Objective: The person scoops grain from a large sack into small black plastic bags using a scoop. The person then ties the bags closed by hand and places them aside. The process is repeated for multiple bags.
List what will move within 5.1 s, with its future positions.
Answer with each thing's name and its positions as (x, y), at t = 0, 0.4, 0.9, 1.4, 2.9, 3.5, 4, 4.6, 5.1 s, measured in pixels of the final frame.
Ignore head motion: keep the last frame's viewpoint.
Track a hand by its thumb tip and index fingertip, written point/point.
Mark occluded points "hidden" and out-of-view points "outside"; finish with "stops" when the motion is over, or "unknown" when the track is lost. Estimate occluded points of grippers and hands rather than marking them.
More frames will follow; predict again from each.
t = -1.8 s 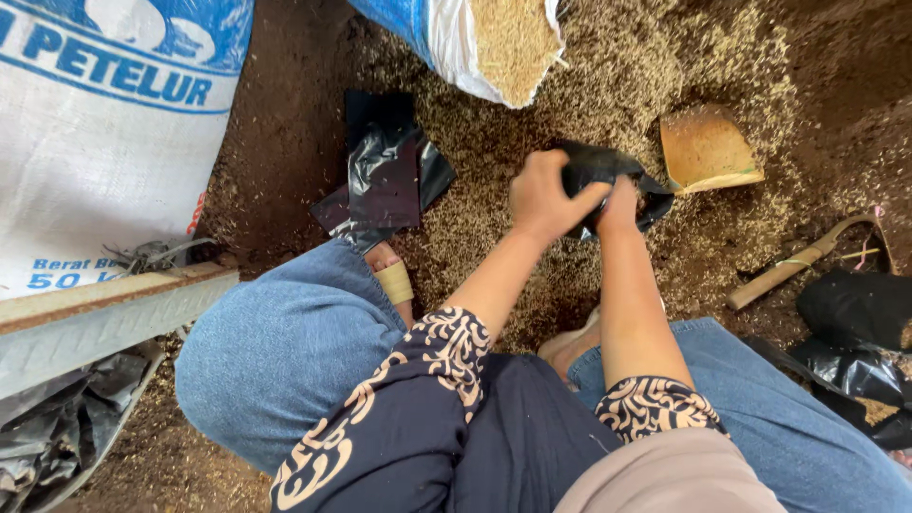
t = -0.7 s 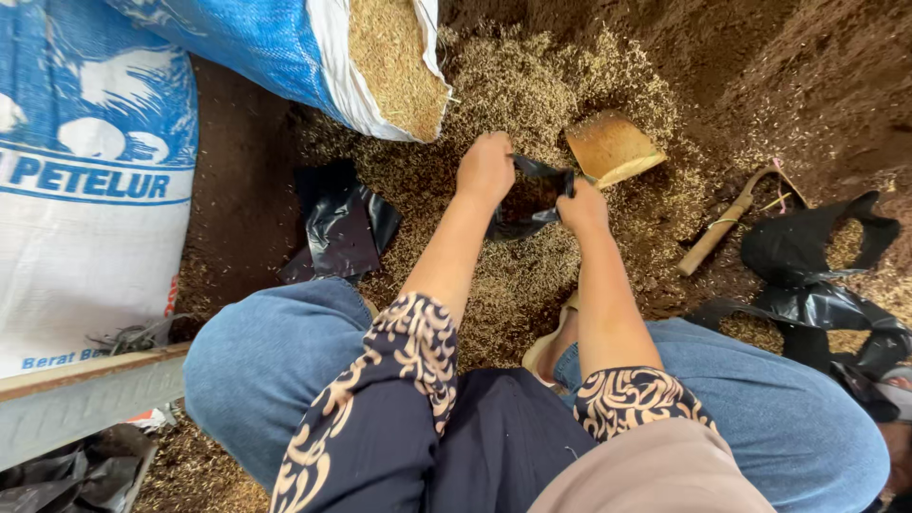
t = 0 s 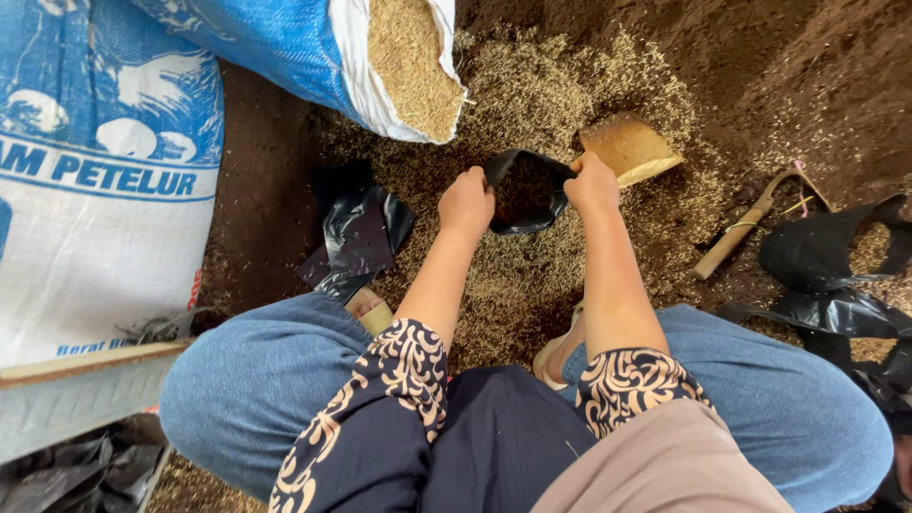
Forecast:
yellow-brown scoop: (630, 150) (630, 150) (630, 150) (630, 150) (630, 150) (630, 150) (644, 142) (592, 96) (615, 108)
left hand: (493, 192)/(479, 179) (505, 165)/(507, 133) (517, 232)/(524, 228) (509, 181)/(508, 174) (491, 190)/(465, 164) (448, 150)/(442, 167) (469, 133)/(450, 124) (527, 72)/(514, 69) (562, 82)/(554, 88)
right hand: (576, 180)/(584, 166) (541, 198)/(523, 191) (516, 223)/(524, 198) (500, 213)/(503, 196) (549, 159)/(568, 128) (649, 154)/(672, 178) (651, 167)/(683, 151) (602, 128)/(624, 81) (613, 132)/(637, 111)

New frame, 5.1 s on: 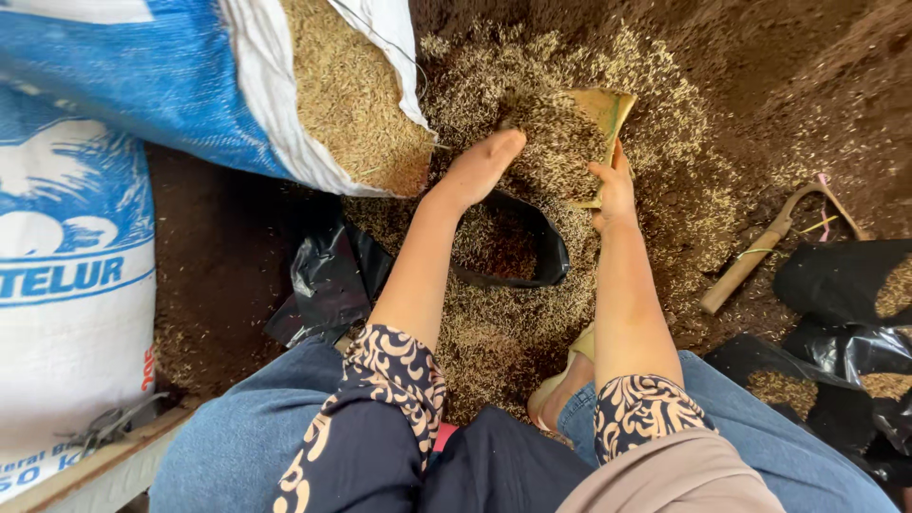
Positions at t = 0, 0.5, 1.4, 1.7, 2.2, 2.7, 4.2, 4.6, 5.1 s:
black plastic bag: (509, 239) (509, 239) (482, 254) (488, 238) (491, 240) (486, 239) (482, 255) (522, 265) (897, 183)
yellow-brown scoop: (591, 143) (611, 157) (534, 186) (642, 140) (527, 138) stops
left hand: (522, 136)/(520, 131) (469, 230)/(429, 223) (473, 257)/(477, 268) (461, 246)/(432, 233) (441, 215)/(434, 223) (463, 258)/(444, 259) (427, 239)/(422, 251) (463, 218)/(454, 233) (525, 202)/(525, 204)
right hand: (591, 169)/(618, 140) (634, 182)/(639, 161) (542, 263)/(556, 181) (639, 181)/(710, 148) (526, 232)/(537, 231) (530, 244)/(540, 266) (527, 235)/(542, 234) (580, 237)/(575, 249) outside

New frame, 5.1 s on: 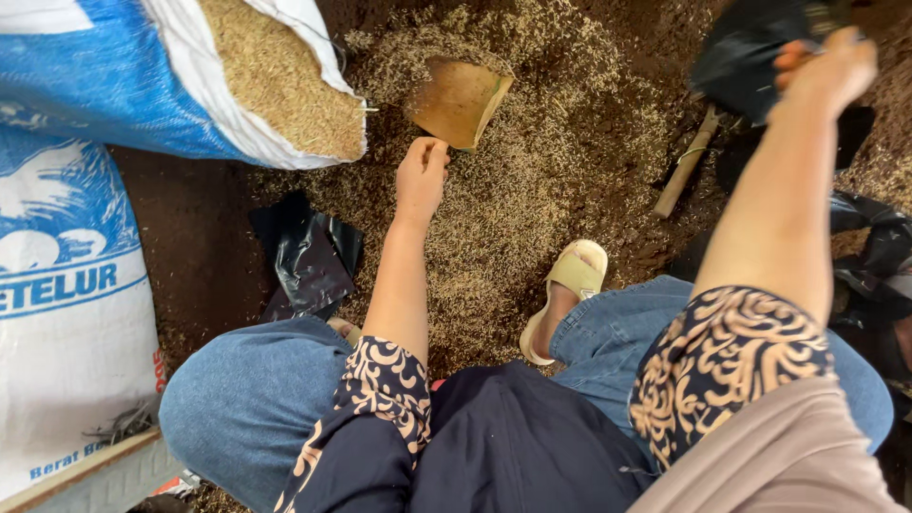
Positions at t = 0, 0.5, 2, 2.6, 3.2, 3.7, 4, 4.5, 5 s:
black plastic bag: (762, 57) (889, 165) hidden hidden hidden hidden hidden hidden hidden
black plastic bag: (304, 256) (304, 256) (319, 270) (413, 255) (412, 212) (400, 229) (403, 226) (401, 195) (417, 222)
left hand: (441, 145)/(445, 149) (452, 146)/(454, 150) (365, 244)/(368, 242) (415, 268)/(406, 262) (406, 227)/(409, 217) (397, 212)/(404, 211) (389, 209)/(403, 213) (383, 224)/(386, 221) (408, 227)/(398, 224)
right hand: (854, 31)/(832, 38) (876, 142)/(877, 141) (376, 212)/(379, 238) (438, 260)/(448, 236) (411, 210)/(415, 202) (404, 207)/(407, 207) (408, 202)/(408, 205) (432, 197)/(432, 187) (418, 204)/(423, 200)

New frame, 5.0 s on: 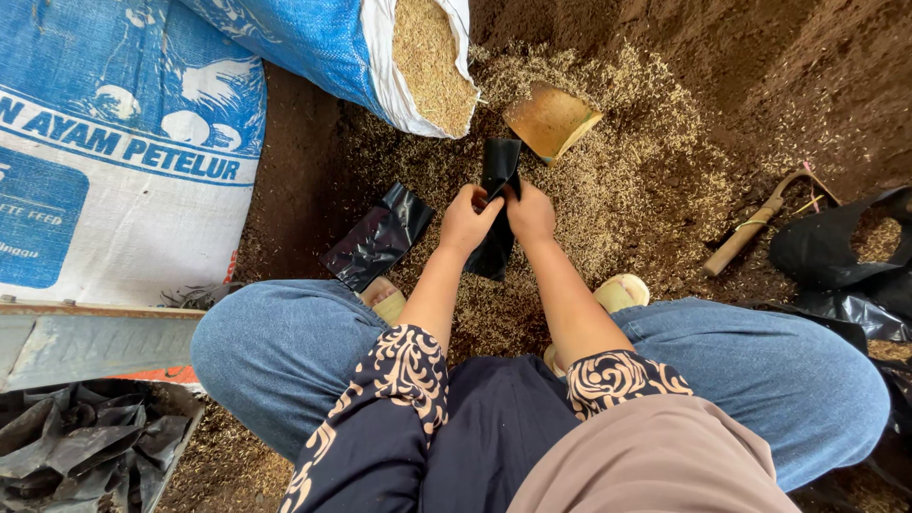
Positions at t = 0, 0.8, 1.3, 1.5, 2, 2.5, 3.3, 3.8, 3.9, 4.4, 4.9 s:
black plastic bag: (496, 207) (494, 156) (522, 170) (503, 170) (469, 187) (486, 215) (487, 218) (470, 215) stops
left hand: (494, 202)/(484, 199) (490, 216)/(486, 217) (485, 222)/(482, 223) (477, 226)/(481, 209) (456, 180)/(455, 183) (490, 208)/(483, 203) (484, 210)/(478, 197) (462, 201)/(455, 191) (462, 200)/(455, 191) (470, 200)/(464, 193) (485, 206)/(483, 209)
right hand: (506, 187)/(509, 187) (498, 206)/(506, 220) (514, 193)/(522, 192) (522, 184)/(522, 176) (527, 213)/(503, 189) (496, 204)/(492, 211) (496, 202)/(495, 203) (474, 244)/(481, 230) (474, 239)/(477, 233) (481, 230)/(482, 223) (492, 215)/(487, 212)

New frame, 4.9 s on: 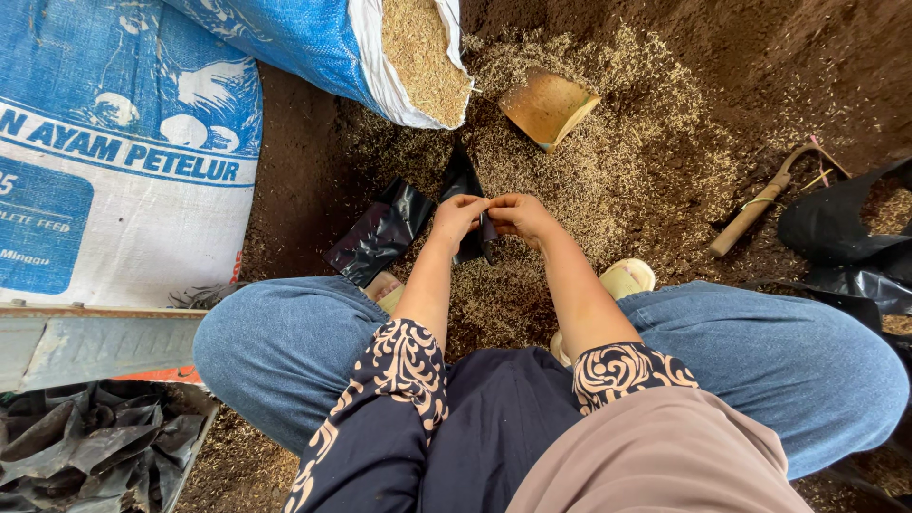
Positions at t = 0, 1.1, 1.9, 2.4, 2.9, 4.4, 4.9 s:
black plastic bag: (467, 204) (467, 201) (480, 198) (509, 215) (503, 217) (501, 180) (509, 194)
left hand: (484, 201)/(483, 204) (480, 202)/(482, 201) (455, 193)/(452, 205) (500, 206)/(491, 208) (472, 182)/(467, 192) (468, 169)/(466, 166) (482, 197)/(466, 154)
right hand: (491, 210)/(486, 207) (489, 203)/(485, 201) (512, 201)/(513, 197) (519, 184)/(524, 183) (520, 174)/(527, 186) (528, 184)/(536, 161) (555, 169)/(549, 158)

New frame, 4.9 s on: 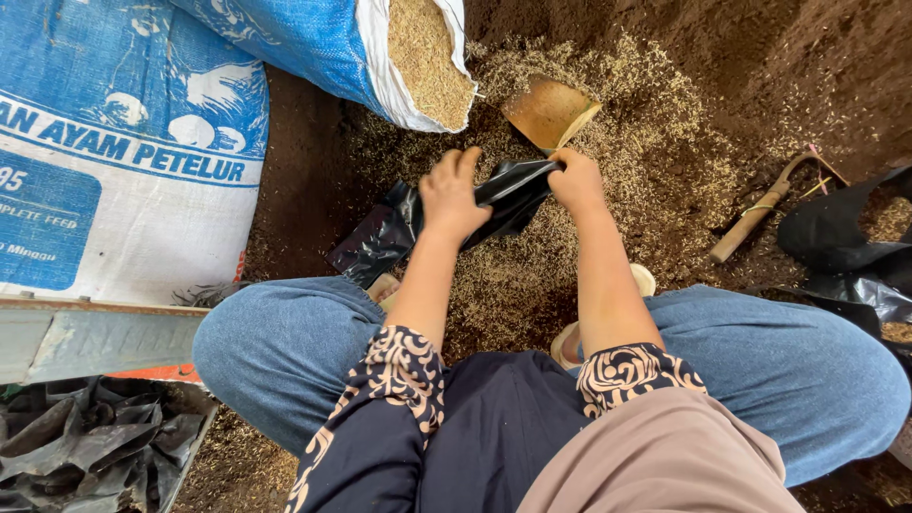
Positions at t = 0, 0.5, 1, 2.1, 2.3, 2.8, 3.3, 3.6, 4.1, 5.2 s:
black plastic bag: (510, 195) (495, 198) (497, 195) (519, 183) (532, 171) (506, 187) (515, 184) (534, 167) (484, 184) (477, 180)
left hand: (484, 198)/(469, 155) (474, 189)/(460, 184) (447, 197)/(438, 185) (514, 213)/(511, 177) (517, 191)/(504, 178) (475, 170)/(460, 155) (482, 171)/(480, 161) (476, 203)/(484, 178) (458, 166)/(453, 165) (440, 179)/(437, 158)
right hand: (556, 171)/(550, 159) (502, 185)/(514, 178) (556, 193)/(554, 174) (524, 163)/(518, 170) (563, 158)/(550, 158) (516, 169)/(513, 166) (541, 152)/(522, 155) (558, 149)/(535, 146) (461, 245)/(462, 221) (476, 182)/(488, 155)

